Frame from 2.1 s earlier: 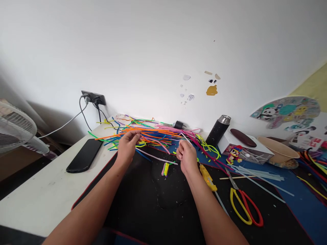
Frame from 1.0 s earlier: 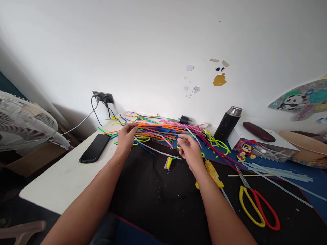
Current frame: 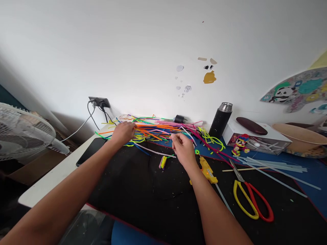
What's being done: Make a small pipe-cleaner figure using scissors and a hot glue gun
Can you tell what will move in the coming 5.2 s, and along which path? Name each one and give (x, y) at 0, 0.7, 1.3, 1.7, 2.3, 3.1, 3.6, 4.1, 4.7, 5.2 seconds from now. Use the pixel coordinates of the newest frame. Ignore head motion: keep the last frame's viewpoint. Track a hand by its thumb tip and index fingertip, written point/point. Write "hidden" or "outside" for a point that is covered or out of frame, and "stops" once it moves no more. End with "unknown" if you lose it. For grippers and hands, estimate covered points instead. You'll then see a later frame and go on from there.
yellow pipe cleaner: (112, 123) (120, 115) (115, 103) (162, 138) (164, 142) (168, 142) (170, 138) (173, 134) (176, 133) (176, 142)
left hand: (134, 129)/(137, 130) (121, 108)/(119, 108) (114, 95)/(115, 94) (159, 138)/(162, 140) (158, 144)/(163, 144) (158, 148)/(160, 151) (154, 141)/(155, 145) (150, 136)/(146, 143) (148, 137)/(148, 139) (154, 142)/(151, 145)
right hand: (171, 134)/(171, 141) (166, 138)/(167, 145) (165, 139)/(165, 146) (166, 135)/(166, 145) (162, 140)/(163, 146) (170, 136)/(169, 139) (181, 130)/(182, 135) (194, 127)/(197, 133) (200, 124)/(200, 128) (196, 124)/(193, 129)

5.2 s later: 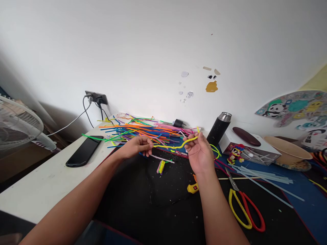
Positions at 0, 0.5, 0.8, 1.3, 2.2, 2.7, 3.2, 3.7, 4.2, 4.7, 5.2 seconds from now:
yellow pipe cleaner: (175, 147) (169, 165) (163, 167) (161, 169) (155, 149) (155, 149) (155, 148) (153, 148) (150, 141) (155, 147) (152, 146)
left hand: (155, 146)/(150, 149) (157, 146)/(156, 146) (159, 149)/(160, 149) (159, 150)/(162, 147) (153, 137)/(149, 138) (153, 134)/(149, 138) (156, 136)/(152, 140) (151, 132)/(148, 137) (142, 126)/(139, 132) (147, 130)/(144, 135) (146, 129)/(143, 134)
right hand: (201, 131)/(196, 136) (165, 144)/(164, 149) (159, 147)/(159, 153) (158, 149)/(158, 156) (159, 149)/(160, 150) (157, 150)/(156, 151) (151, 155)/(151, 160) (153, 153)/(150, 152) (166, 141)/(163, 142) (163, 142)/(151, 153) (156, 148)/(151, 154)

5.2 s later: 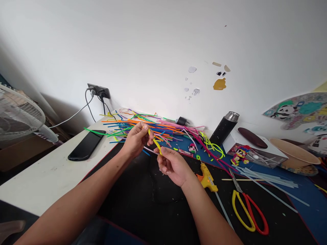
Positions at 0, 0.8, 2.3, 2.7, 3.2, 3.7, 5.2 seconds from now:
right hand: (161, 146)/(155, 152) (155, 151)/(153, 160) (160, 146)/(159, 146) (160, 149)/(159, 149) (163, 148)/(161, 153) (168, 143)/(165, 150) (163, 149)/(159, 155)

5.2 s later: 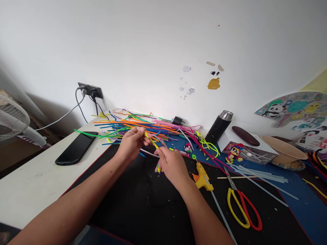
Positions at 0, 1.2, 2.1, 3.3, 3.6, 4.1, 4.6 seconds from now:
yellow pipe cleaner: (153, 142) (159, 135) (162, 133) (155, 138) (157, 137) (161, 135) (157, 138)
left hand: (147, 129)/(145, 132) (160, 141)/(157, 147) (160, 145)/(157, 149) (156, 144)/(154, 148) (154, 142)/(153, 145) (156, 140)/(157, 141) (157, 144)/(157, 147)
right hand: (158, 149)/(154, 156) (162, 141)/(156, 148) (165, 140)/(156, 141) (157, 144)/(152, 147) (160, 143)/(154, 143) (165, 141)/(158, 141) (161, 143)/(155, 144)

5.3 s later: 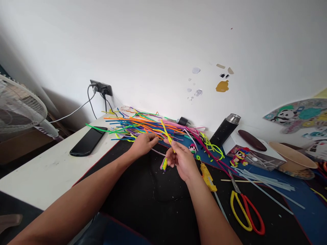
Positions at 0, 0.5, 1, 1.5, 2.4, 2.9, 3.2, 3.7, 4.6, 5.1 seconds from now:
yellow pipe cleaner: (168, 135) (171, 135) (163, 138) (162, 141) (162, 145) (165, 145) (164, 143) (166, 138) (168, 137) (175, 144)
left hand: (158, 139)/(153, 145) (163, 138)/(165, 137) (162, 136)/(165, 135) (166, 139)/(162, 142) (160, 133)/(161, 137) (166, 140)/(165, 144) (165, 138)/(163, 140) unknown
right hand: (171, 140)/(164, 140) (174, 139)/(166, 140) (166, 143)/(159, 146) (161, 147)/(159, 144) (162, 146)/(157, 153) (162, 146)/(160, 147) (165, 146)/(160, 150) (167, 142)/(161, 147) (167, 143)/(164, 141) (169, 141)/(166, 142)

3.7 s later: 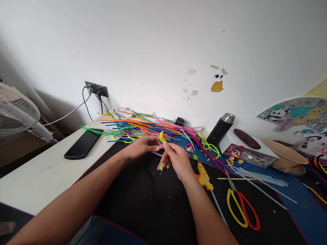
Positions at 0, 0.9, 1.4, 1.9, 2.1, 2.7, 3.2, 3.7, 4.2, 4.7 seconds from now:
yellow pipe cleaner: (162, 139) (164, 138) (171, 144) (171, 145) (172, 145) (172, 145) (171, 142) (171, 143) (167, 136) (170, 140)
right hand: (163, 143)/(158, 148) (163, 143)/(160, 141) (165, 141)/(163, 142) (165, 142)/(165, 150) (165, 142)/(167, 160) (164, 143)/(167, 155) (166, 140)/(165, 153) (165, 141)/(163, 153) (168, 140)/(164, 146) (169, 140)/(166, 145)

